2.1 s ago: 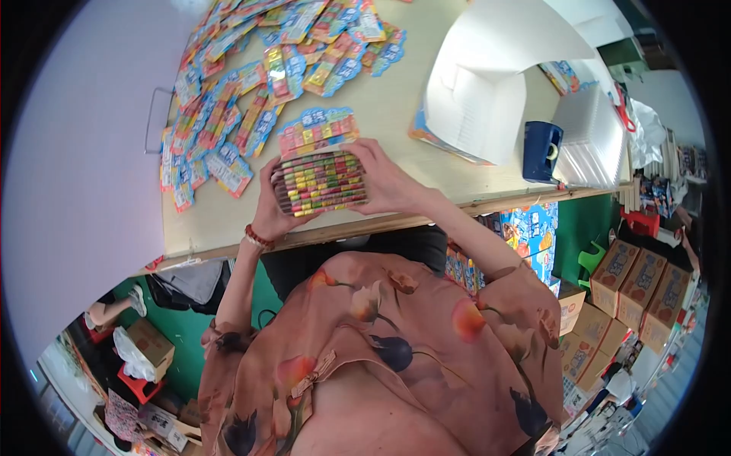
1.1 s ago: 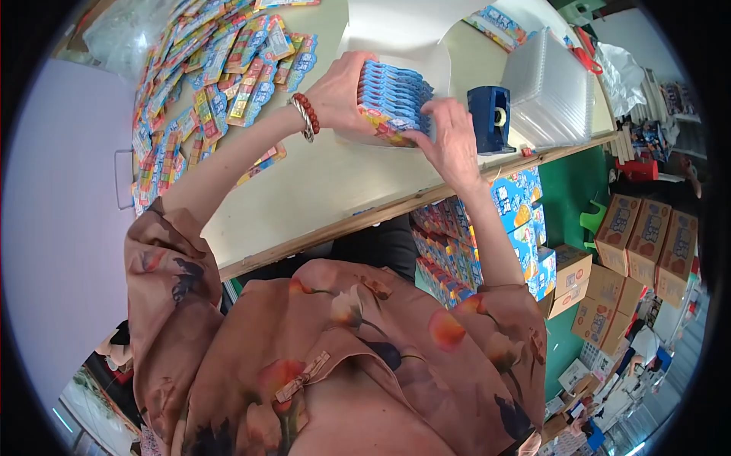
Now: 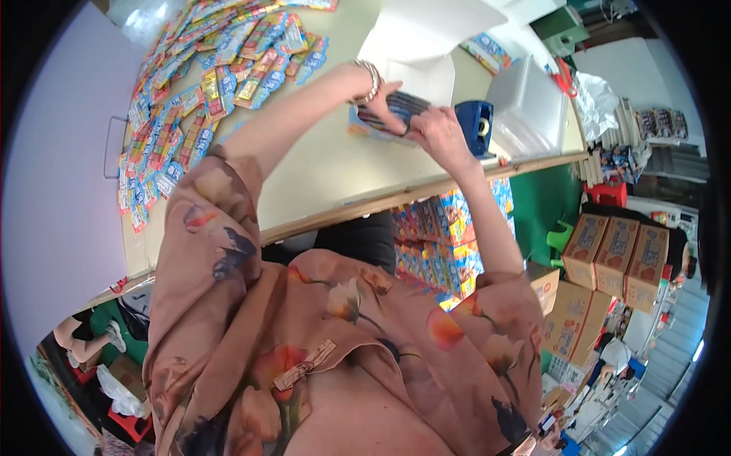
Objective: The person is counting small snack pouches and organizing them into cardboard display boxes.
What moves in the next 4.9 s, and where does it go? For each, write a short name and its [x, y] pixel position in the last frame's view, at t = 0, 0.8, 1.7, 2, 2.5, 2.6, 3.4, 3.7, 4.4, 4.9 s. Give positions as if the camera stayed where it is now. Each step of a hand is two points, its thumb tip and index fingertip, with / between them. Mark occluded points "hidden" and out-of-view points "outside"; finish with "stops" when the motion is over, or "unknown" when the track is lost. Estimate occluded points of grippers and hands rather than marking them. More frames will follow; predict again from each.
stack of colorful candy pouches: hidden [219, 86] [207, 172] [261, 193] [255, 179] [256, 179] [270, 183] [261, 180] [247, 206] [243, 190]
colorful candy pouch: [257, 142] [257, 142] [246, 146] [235, 154] [227, 161] [233, 161] hidden hidden hidden hidden
colorful candy pouch: hidden hidden [246, 76] [246, 76] [246, 76] [246, 76] [246, 76] [246, 76] [238, 111] [277, 117]
left hand: [397, 137]/[395, 83] [240, 97]/[231, 90] [205, 166]/[199, 163] [254, 191]/[248, 189] [260, 187]/[251, 184] [260, 192]/[249, 187] [247, 207]/[275, 137] [240, 206]/[249, 151] [236, 231]/[220, 200] [227, 217]/[222, 179]
right hand: [412, 134]/[417, 131] [317, 105]/[321, 90] [268, 134]/[270, 125] [254, 142]/[254, 125] [257, 194]/[251, 149] [258, 193]/[257, 142] [270, 151]/[288, 129] [257, 139]/[262, 130] [264, 130]/[266, 108] [302, 134]/[310, 108]

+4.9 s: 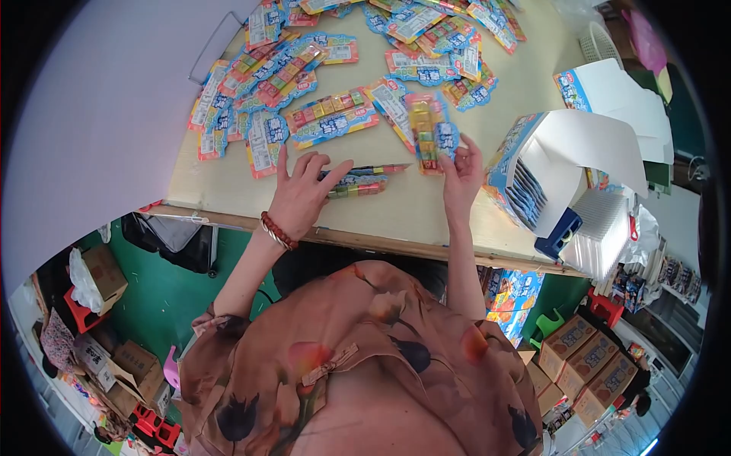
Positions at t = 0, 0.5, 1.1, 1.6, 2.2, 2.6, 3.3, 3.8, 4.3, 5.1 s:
stack of colorful candy pouches: [359, 181] [360, 181] [360, 169] [345, 197] [353, 161] [355, 160] [363, 182] [361, 176] [368, 172] [364, 180]
colorful candy pouch: [432, 132] [369, 168] hidden hidden hidden hidden hidden hidden hidden hidden
colorful candy pouch: [393, 113] [392, 112] [417, 111] hidden hidden hidden hidden hidden hidden hidden
colorful candy pouch: [326, 109] [326, 109] [326, 109] [312, 110] [400, 99] [385, 117] hidden hidden hidden hidden
colorful candy pouch: [336, 127] [336, 127] [336, 127] [325, 128] [375, 98] [375, 98] [384, 86] [385, 136] [373, 151] hidden
colorful candy pouch: [471, 89] [471, 89] [471, 89] [471, 89] [471, 89] [471, 89] [471, 89] [471, 89] [459, 86] [459, 99]
left hand: [323, 197]/[345, 160] [337, 199]/[349, 150] [351, 207]/[347, 168] [324, 215]/[330, 178] [335, 192]/[326, 156] [350, 197]/[349, 162] [334, 192]/[338, 152] [340, 197]/[341, 161] [341, 198]/[348, 139] [341, 196]/[350, 137]
right hand: [438, 156]/[456, 137] [392, 141]/[396, 119] [423, 137]/[421, 124] [354, 114]/[351, 81] [419, 111]/[430, 105] [371, 163]/[379, 150] [392, 111]/[393, 89] [412, 134]/[411, 127] [441, 72]/[460, 62] [402, 143]/[400, 135]

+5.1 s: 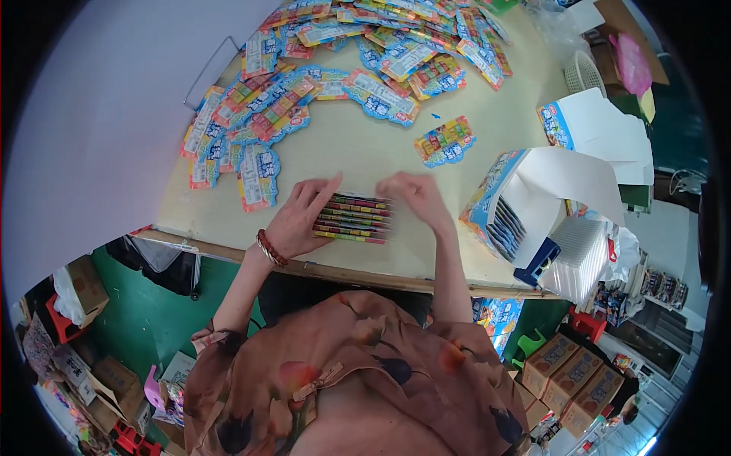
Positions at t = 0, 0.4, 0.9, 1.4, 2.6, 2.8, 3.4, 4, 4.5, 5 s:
colorful candy pouch: [382, 97] [384, 109] [363, 196] [361, 191] hidden hidden hidden hidden hidden hidden
colorful candy pouch: [408, 59] [408, 59] [399, 60] [394, 117] hidden hidden hidden hidden hidden hidden
left hand: [329, 232]/[341, 176] [322, 237]/[339, 181] [321, 235]/[334, 179] [324, 237]/[329, 175] [338, 250]/[298, 165] [332, 254]/[305, 169] [341, 239]/[305, 159] [338, 239]/[316, 159] stops
right hand: [389, 181]/[388, 173] [413, 131]/[405, 116] [386, 88]/[405, 64] [419, 141]/[414, 127] [397, 214]/[403, 185] [396, 215]/[399, 187] [407, 214]/[416, 179] [419, 207]/[416, 174] [400, 214]/[410, 176] [397, 207]/[404, 179]

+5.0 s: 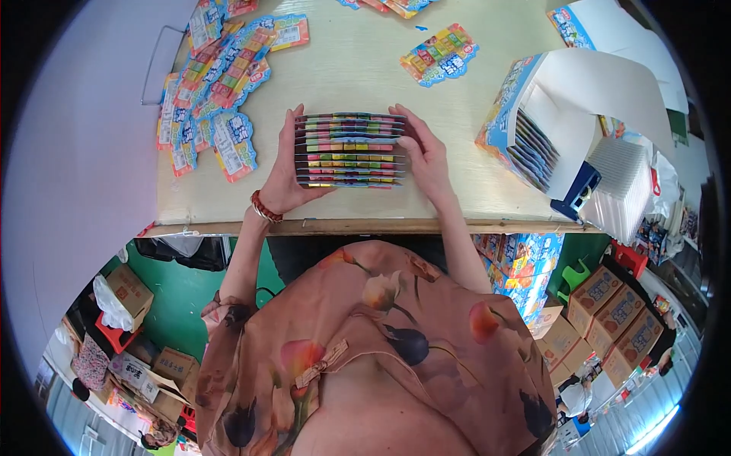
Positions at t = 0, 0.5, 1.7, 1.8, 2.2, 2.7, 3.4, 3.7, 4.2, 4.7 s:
stack of colorful candy pouches: [532, 150] [532, 150] [532, 150] [532, 150] [532, 150] [532, 150] [472, 158] [450, 177] [452, 186] [452, 186]
stack of colorful candy pouches: [349, 150] [351, 151] [590, 133] [592, 123] [564, 108] [556, 103] [526, 127] [502, 136] [508, 140] [508, 140]
blue and white cardboard display box: [541, 135] [541, 135] [541, 135] [541, 135] [541, 135] [541, 135] [496, 138] [468, 150] [457, 142] [461, 141]
left hand: [337, 187]/[289, 109] [335, 189]/[294, 108] [523, 106]/[571, 74] [543, 103]/[583, 76] [510, 100]/[546, 69] [518, 103]/[536, 73] [439, 81]/[434, 74] [420, 81]/[431, 61] [485, 150]/[498, 105] [497, 134]/[495, 89]
right hand: [397, 139]/[399, 106] [400, 134]/[401, 106] [551, 149]/[602, 120] [556, 138]/[600, 113] [536, 123]/[570, 88] [532, 128]/[556, 76] [513, 180]/[525, 151] [517, 151]/[521, 132] [510, 115]/[507, 114] [512, 116]/[512, 112]

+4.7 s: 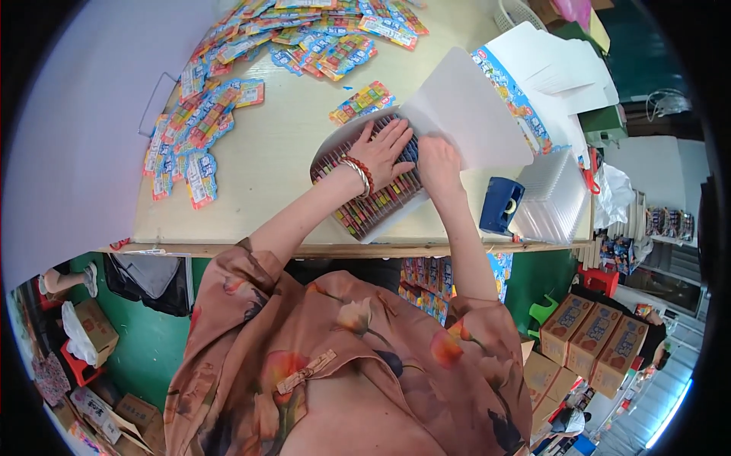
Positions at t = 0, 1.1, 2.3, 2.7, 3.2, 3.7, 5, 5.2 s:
stack of colorful candy pouches: [358, 203] [358, 203] [353, 186] [354, 182] [374, 181] [379, 184] hidden hidden
stack of colorful candy pouches: [397, 154] [397, 154] [399, 159] [409, 161] [411, 142] [409, 138] hidden hidden
blue and white cardboard display box: [376, 174] [382, 183] [372, 170] [378, 171] [388, 161] [390, 160] [401, 168] [400, 166]
left hand: [410, 167]/[407, 130] [335, 183]/[345, 150] [366, 228]/[385, 206] [358, 234]/[372, 208] [402, 234]/[407, 199] [384, 103]/[388, 93] [336, 191]/[364, 162] [337, 195]/[357, 165]
right hand: [422, 149]/[422, 146] [359, 134]/[355, 121] [397, 196]/[400, 196] [378, 202]/[429, 196] [438, 145]/[437, 142] [445, 136]/[448, 127] [405, 224]/[420, 200] [403, 223]/[413, 204]

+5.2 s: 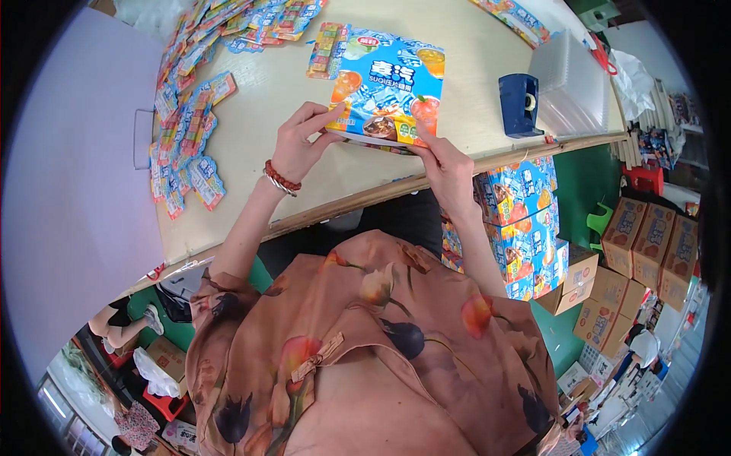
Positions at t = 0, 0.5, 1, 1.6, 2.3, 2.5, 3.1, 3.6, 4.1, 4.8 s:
blue and white cardboard display box: [388, 89] [391, 94] [395, 98] [398, 98] [415, 84] stops
left hand: [339, 143]/[345, 105] [339, 142]/[350, 113] [338, 137]/[357, 117] [365, 145]/[385, 130] [393, 139]/[412, 126] [398, 135]/[416, 123] [398, 137]/[411, 124] [413, 134]/[424, 119] [418, 142]/[433, 125] [399, 130]/[407, 104]
right hand: [417, 148]/[420, 124] [422, 152]/[422, 133] [419, 151]/[418, 135] [412, 159]/[414, 141] [547, 126]/[545, 131] [541, 121]/[536, 125] [533, 146]/[530, 150] [484, 135]/[480, 138] [429, 143]/[428, 142] [477, 91]/[461, 92]

